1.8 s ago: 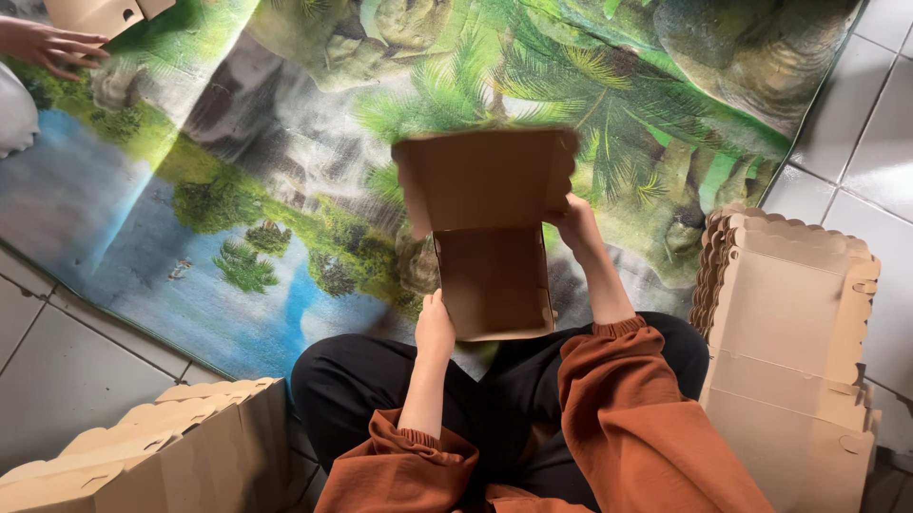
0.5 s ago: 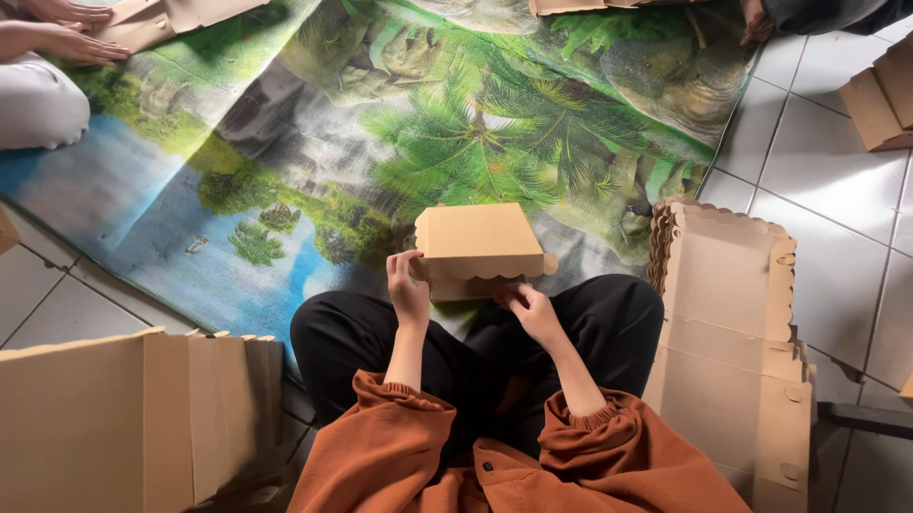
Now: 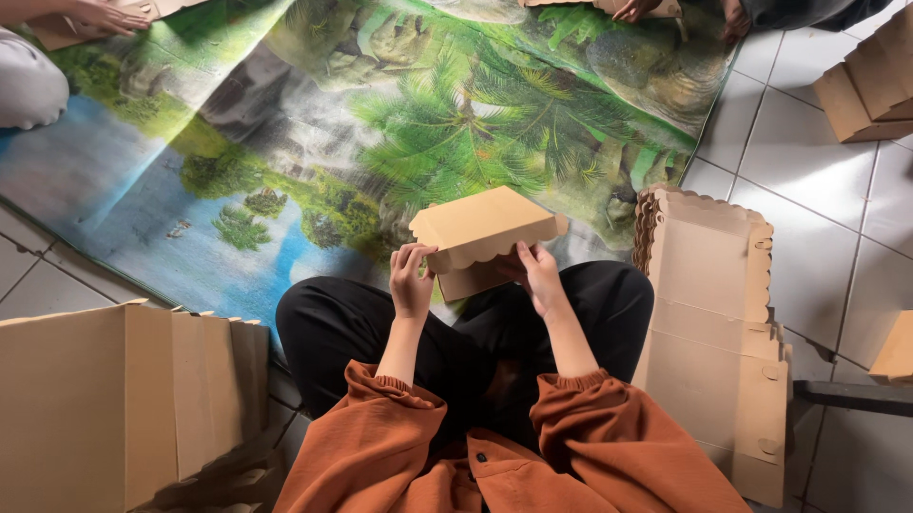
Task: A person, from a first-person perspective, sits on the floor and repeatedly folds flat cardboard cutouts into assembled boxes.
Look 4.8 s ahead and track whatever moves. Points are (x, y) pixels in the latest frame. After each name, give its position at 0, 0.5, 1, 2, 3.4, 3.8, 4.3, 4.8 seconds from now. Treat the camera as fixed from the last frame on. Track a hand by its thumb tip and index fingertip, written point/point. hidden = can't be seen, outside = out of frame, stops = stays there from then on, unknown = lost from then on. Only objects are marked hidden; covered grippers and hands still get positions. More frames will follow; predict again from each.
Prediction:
brown cardboard box with scalloped lid: (484, 239) (484, 231) (485, 215) (498, 201) (496, 211) stops
left hand: (429, 257)/(433, 250) (438, 256)/(439, 252) (452, 243)/(454, 243) (468, 233)/(469, 233) (467, 262)/(456, 266) (469, 261)/(471, 252) (474, 256)/(476, 248) (471, 253)/(476, 247)
right hand: (514, 236)/(510, 242) (516, 193)/(516, 196) (469, 256)/(478, 255) (480, 246)/(487, 248) (481, 241)/(482, 241) (477, 253)/(481, 256) (484, 254)/(490, 252) (485, 251)/(489, 251)

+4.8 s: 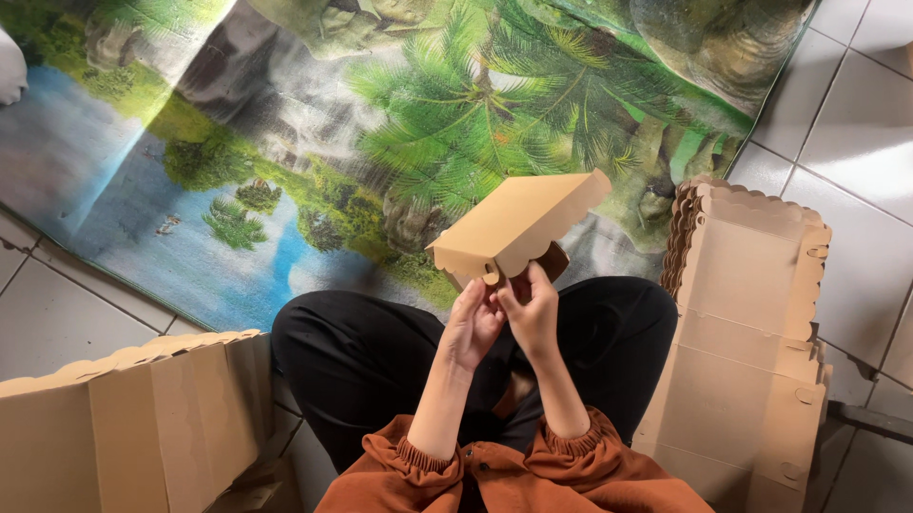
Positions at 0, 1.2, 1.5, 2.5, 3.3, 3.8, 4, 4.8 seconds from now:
brown cardboard box with scalloped lid: (515, 231) (499, 238) (484, 228) (455, 236) stops
left hand: (483, 280)/(488, 271) (472, 295)/(475, 294) (437, 272)/(436, 268) (495, 297)/(484, 291) (486, 287)/(474, 289) (486, 279)/(479, 278) (491, 275)/(485, 273) (497, 280)/(491, 278)
right hand: (499, 283)/(503, 282) (549, 290)/(538, 279) (580, 260)/(549, 261) (500, 282)/(501, 282) (519, 262)/(514, 258) (510, 269)/(506, 264) (509, 264)/(510, 260) (511, 268)/(511, 268)

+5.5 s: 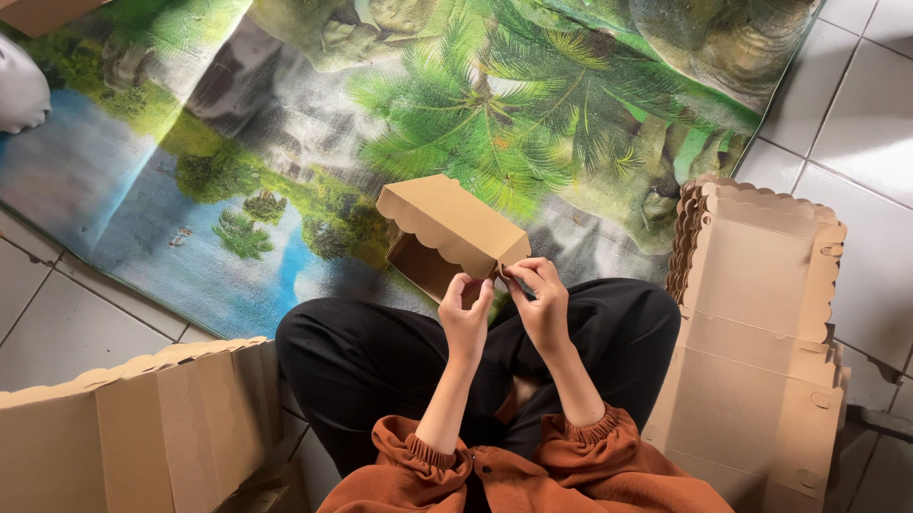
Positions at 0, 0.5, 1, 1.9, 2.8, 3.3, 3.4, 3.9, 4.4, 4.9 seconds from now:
brown cardboard box with scalloped lid: (449, 235) (449, 235) (450, 234) (449, 232) (453, 230) (461, 227) (463, 226) (471, 225) (464, 225) (466, 219)
left hand: (491, 280)/(486, 278) (486, 279)/(480, 281) (489, 285)/(481, 291) (495, 287)/(487, 287) (484, 290)/(478, 296) (450, 293)/(430, 279) (403, 285)/(389, 268) (416, 243)/(403, 241) (413, 244)/(397, 245) (416, 255)/(388, 234)
right hand: (507, 274)/(506, 274) (503, 276)/(503, 278) (500, 277)/(502, 280) (499, 283)/(497, 284) (490, 282)/(494, 270) (496, 284)/(526, 265) (507, 275)/(531, 253) (493, 302)/(497, 259) (492, 292)/(494, 256) (512, 277)/(500, 242)

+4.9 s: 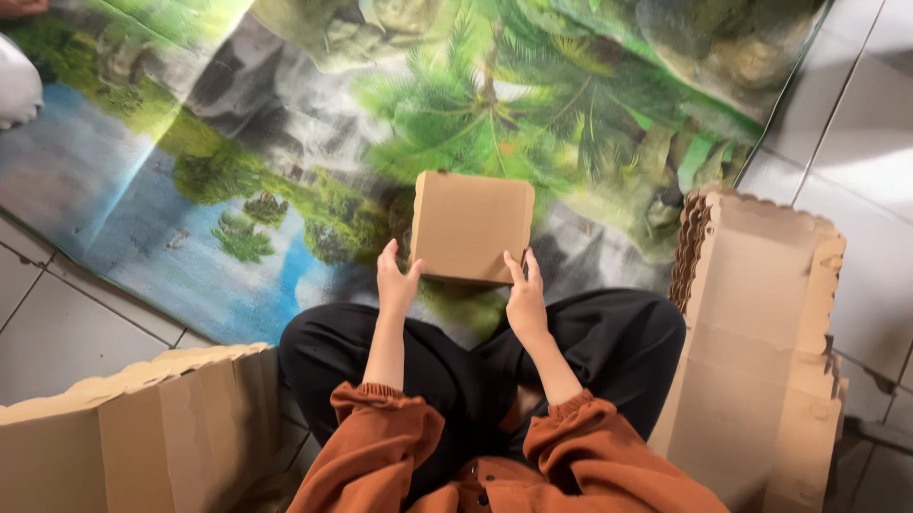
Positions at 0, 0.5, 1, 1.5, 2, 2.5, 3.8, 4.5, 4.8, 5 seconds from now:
left hand: (421, 264)/(393, 242) (442, 284)/(424, 238) (437, 282)/(424, 239) (428, 286)/(427, 262) (428, 287)/(432, 276) (416, 271)/(413, 254) (436, 262)/(427, 263) (438, 255)/(434, 263) (441, 249)/(428, 255) (442, 250)/(423, 255)
right hand: (518, 288)/(507, 253) (508, 272)/(522, 234) (535, 269)/(523, 236) (539, 272)/(523, 237) (535, 276)/(530, 232) (540, 289)/(544, 242) (536, 278)/(536, 252) (529, 246)/(529, 246) (532, 245)/(534, 250) (535, 246)/(536, 251)

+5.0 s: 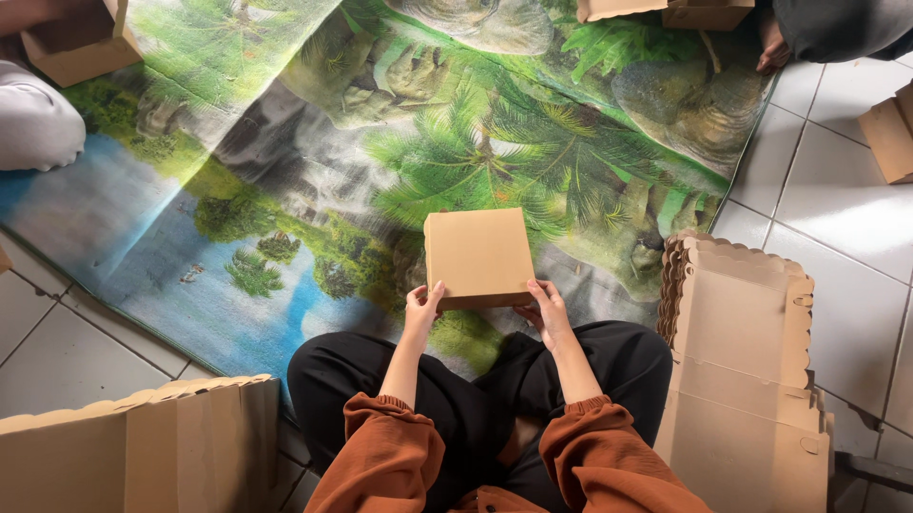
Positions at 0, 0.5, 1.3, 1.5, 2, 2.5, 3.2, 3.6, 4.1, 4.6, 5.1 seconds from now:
brown cardboard box with scalloped lid: (479, 256) (478, 261) (467, 248) (431, 233) outside outside outside outside outside outside hidden
left hand: (444, 283)/(425, 289) (452, 283)/(443, 294) (440, 280)/(429, 286) (407, 290)/(399, 289) outside outside outside outside outside outside (506, 419)/(511, 414)
right hand: (530, 279)/(530, 284) (521, 280)/(531, 284) (555, 275)/(540, 280) (559, 280)/(546, 284) (550, 279)/(536, 280) (551, 284)/(536, 285) (549, 281)/(532, 283) (551, 281)/(534, 283) (552, 281)/(533, 283) (552, 295)/(536, 291) (751, 452)/(733, 433)

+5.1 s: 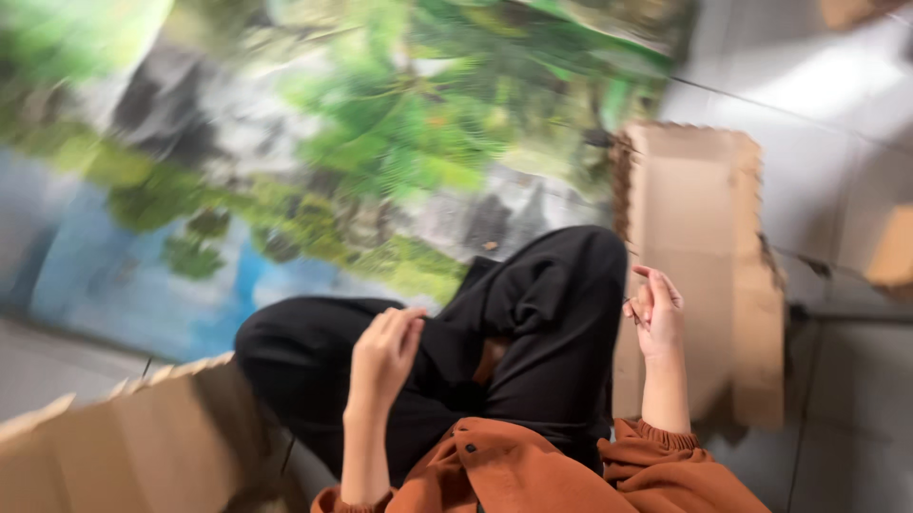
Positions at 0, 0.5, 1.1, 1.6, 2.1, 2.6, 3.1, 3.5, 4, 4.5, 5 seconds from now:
flat cardboard box cutout: (695, 271) (695, 271) (669, 223) (707, 235) (665, 246) (363, 78) (322, 145) (329, 142) (320, 139) (331, 143) (335, 144)
left hand: (421, 318)/(425, 312) (609, 380)/(621, 372) (604, 350)/(615, 332) (626, 280)/(633, 293) (598, 290)/(608, 246) (329, 214)/(311, 191) (322, 233)/(305, 215) (321, 231)/(314, 218) (335, 231)/(330, 209) (433, 267)/(436, 242) (442, 258)/(441, 240)
right hand: (653, 274)/(636, 265) (600, 343)/(614, 332) (625, 354)/(620, 343) (662, 337)/(661, 324) (733, 288)/(721, 275) (559, 224)/(548, 211) (456, 212)/(448, 201) (455, 208)/(472, 187) (424, 221)/(422, 211) (439, 240)/(421, 231) (456, 244)/(435, 229)

